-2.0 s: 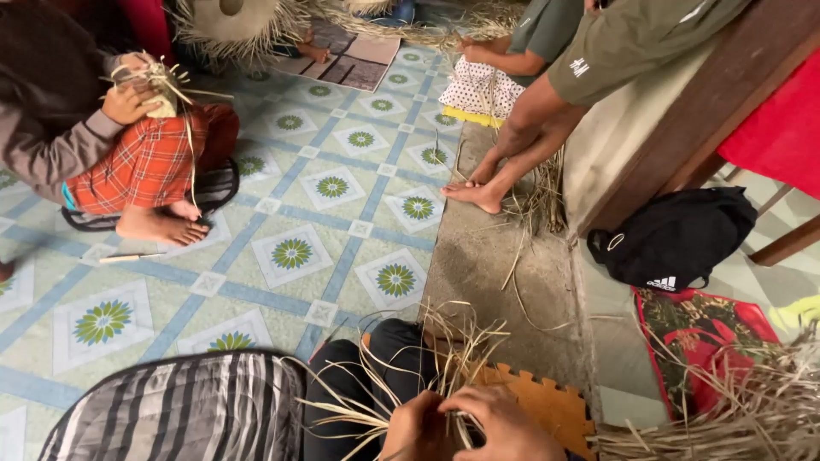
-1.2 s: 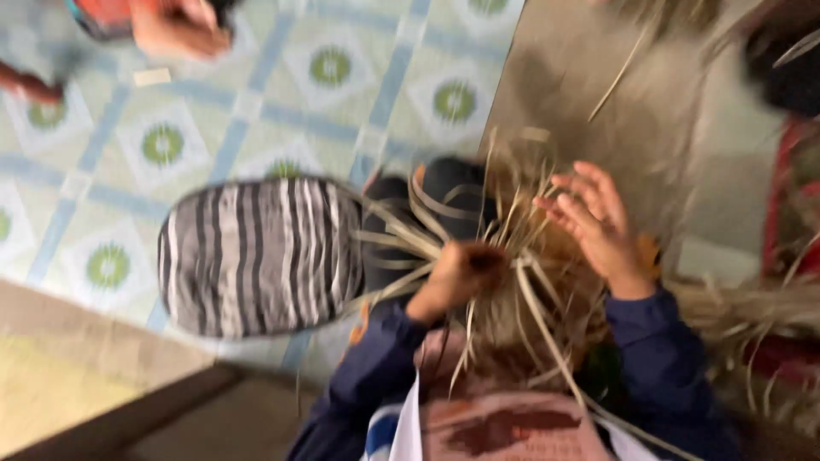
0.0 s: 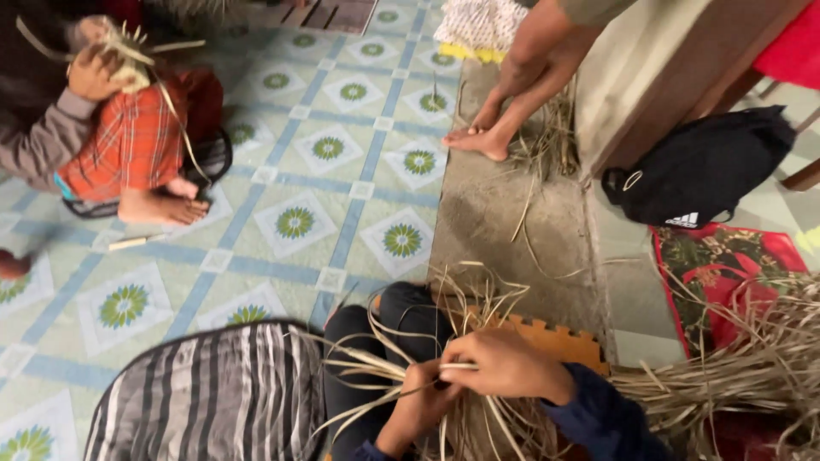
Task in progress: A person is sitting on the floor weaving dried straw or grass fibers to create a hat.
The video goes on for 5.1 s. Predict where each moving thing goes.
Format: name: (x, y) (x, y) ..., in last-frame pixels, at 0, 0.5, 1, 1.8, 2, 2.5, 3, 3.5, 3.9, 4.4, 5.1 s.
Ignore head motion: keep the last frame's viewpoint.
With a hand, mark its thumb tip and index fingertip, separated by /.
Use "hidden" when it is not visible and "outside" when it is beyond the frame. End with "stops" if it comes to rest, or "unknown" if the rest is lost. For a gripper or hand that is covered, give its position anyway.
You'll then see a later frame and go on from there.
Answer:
partly woven straw hat with loose strands: (477, 407) (467, 367) (460, 395) (453, 405) (456, 403) (459, 406) (461, 404) (474, 380) (477, 400) (456, 387) (460, 394)
left hand: (467, 376)/(465, 375) (455, 346)/(455, 354) (453, 367)/(450, 356) (455, 367)/(438, 356) (454, 377)/(447, 361) (455, 372)/(450, 370) (462, 390)/(445, 372) (481, 355)/(466, 335) (470, 390)/(455, 368) (458, 374)/(436, 374) (457, 386)/(440, 372)
right hand: (444, 374)/(448, 374) (480, 347)/(461, 337) (459, 367)/(464, 364) (467, 385)/(458, 381) (462, 385)/(465, 382) (458, 397)/(463, 390) (470, 379)/(471, 380) (484, 339)/(480, 337) (482, 357)/(486, 363) (463, 362)/(462, 350) (460, 394)/(457, 381)

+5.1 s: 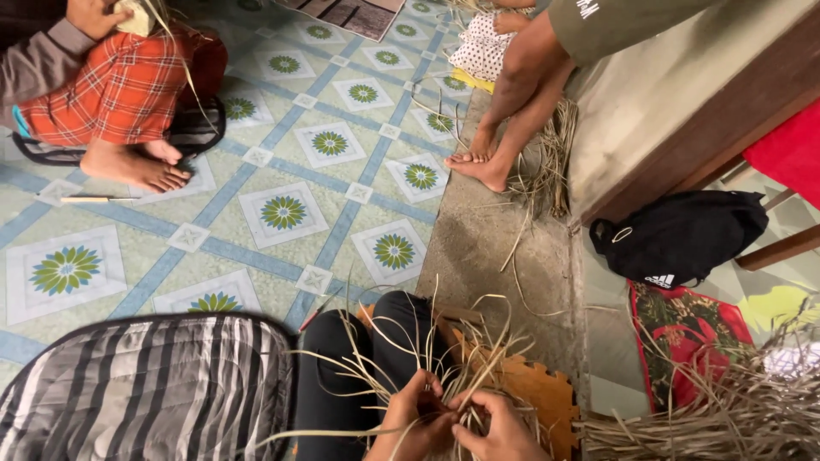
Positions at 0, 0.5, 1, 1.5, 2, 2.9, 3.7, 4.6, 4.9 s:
partly woven straw hat with loose strands: (455, 423) (445, 445) (454, 455) stops
left hand: (455, 414)/(439, 397) (356, 354)/(348, 345) (458, 422)/(447, 406) (450, 418)/(458, 409) (451, 434)/(457, 416) (456, 439)/(457, 419) (455, 424)/(453, 419) (451, 416)/(448, 418) (453, 417)/(452, 423)
right hand: (453, 422)/(450, 408) (452, 435)/(451, 417) (457, 441)/(456, 400) (466, 438)/(472, 434) (472, 431)/(477, 440) (464, 436)/(456, 416) (463, 427)/(455, 417) (459, 442)/(458, 437) (455, 424)/(458, 413)

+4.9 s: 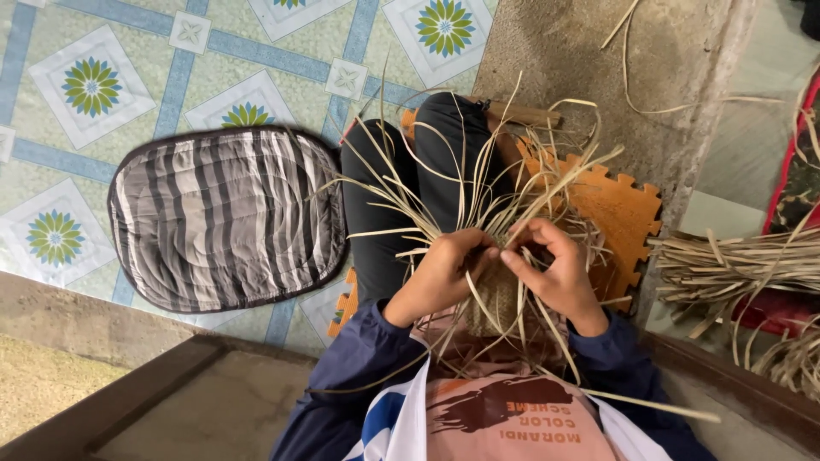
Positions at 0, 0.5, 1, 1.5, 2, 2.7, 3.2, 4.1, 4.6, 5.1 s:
partly woven straw hat with loose strands: (495, 284) (496, 278) (493, 278) (498, 278) (499, 284) (500, 286) (501, 282) (505, 282) (508, 285) (513, 284)
right hand: (503, 253)/(509, 241) (505, 258)/(497, 261) (500, 263)/(494, 260) (498, 279)/(493, 252) (518, 242)/(507, 246) (501, 249)/(501, 250) (517, 266)/(506, 256) (521, 250)/(515, 252) (524, 259)/(521, 261) (533, 262)/(527, 255)

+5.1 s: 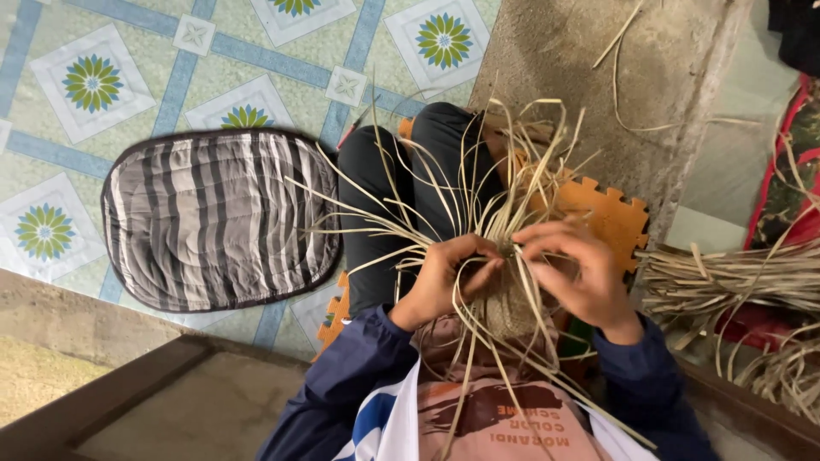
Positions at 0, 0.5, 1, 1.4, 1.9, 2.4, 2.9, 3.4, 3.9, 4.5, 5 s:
left hand: (502, 260)/(501, 257) (501, 262)/(500, 261) (494, 257)/(490, 258) (490, 256)/(487, 254) (489, 264)/(486, 244) (489, 256)/(479, 238) (504, 268)/(483, 243) (495, 266)/(501, 261) (503, 268)/(498, 256) (507, 256)/(505, 252) (496, 260)/(491, 256)
right hand: (527, 268)/(522, 261) (506, 248)/(505, 247) (501, 262)/(503, 259) (500, 278)/(488, 273) (497, 291)/(491, 266) (503, 278)/(493, 273) (513, 226)/(515, 228) (520, 268)/(508, 261) (520, 270)/(512, 268) (454, 240)/(446, 209) (505, 246)/(504, 247)

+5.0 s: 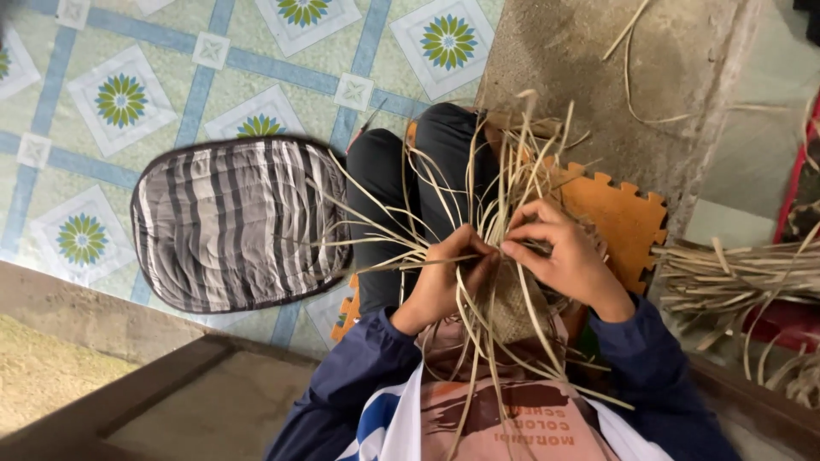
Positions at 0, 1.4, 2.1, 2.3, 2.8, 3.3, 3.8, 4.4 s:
left hand: (496, 259)/(491, 254) (504, 269)/(497, 253) (495, 260)/(483, 241) (497, 261)/(484, 242) (504, 258)/(509, 242) (496, 265)/(507, 242) (493, 262)/(495, 255) (495, 254)/(494, 245)
right hand: (506, 244)/(506, 245) (514, 245)/(507, 242) (519, 265)/(522, 265) (513, 266)/(522, 266) (480, 316)/(491, 300) (510, 265)/(516, 256) (485, 253)/(483, 248) (506, 251)/(512, 249)

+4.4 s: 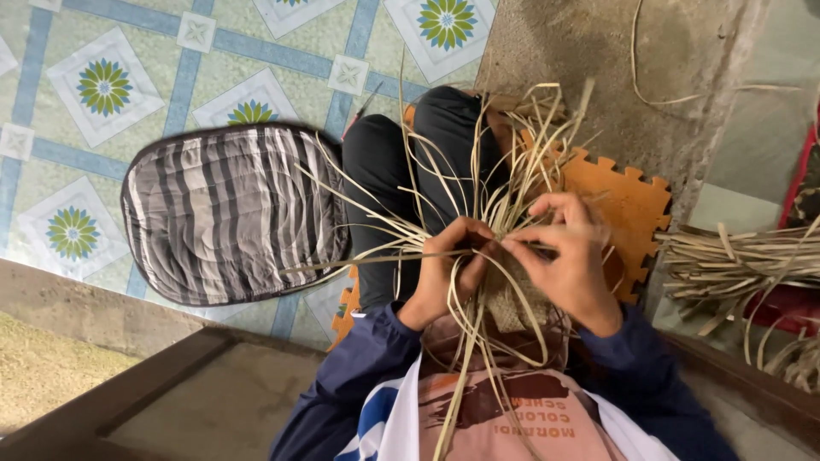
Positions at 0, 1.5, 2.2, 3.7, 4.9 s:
left hand: (497, 245)/(496, 236) (502, 267)/(509, 259) (509, 267)/(513, 247) (495, 245)/(490, 244) (498, 247)/(496, 236)
right hand: (508, 241)/(514, 239) (607, 99)/(622, 105) (522, 270)/(523, 255) (497, 278)/(499, 275) (632, 197)/(492, 161)

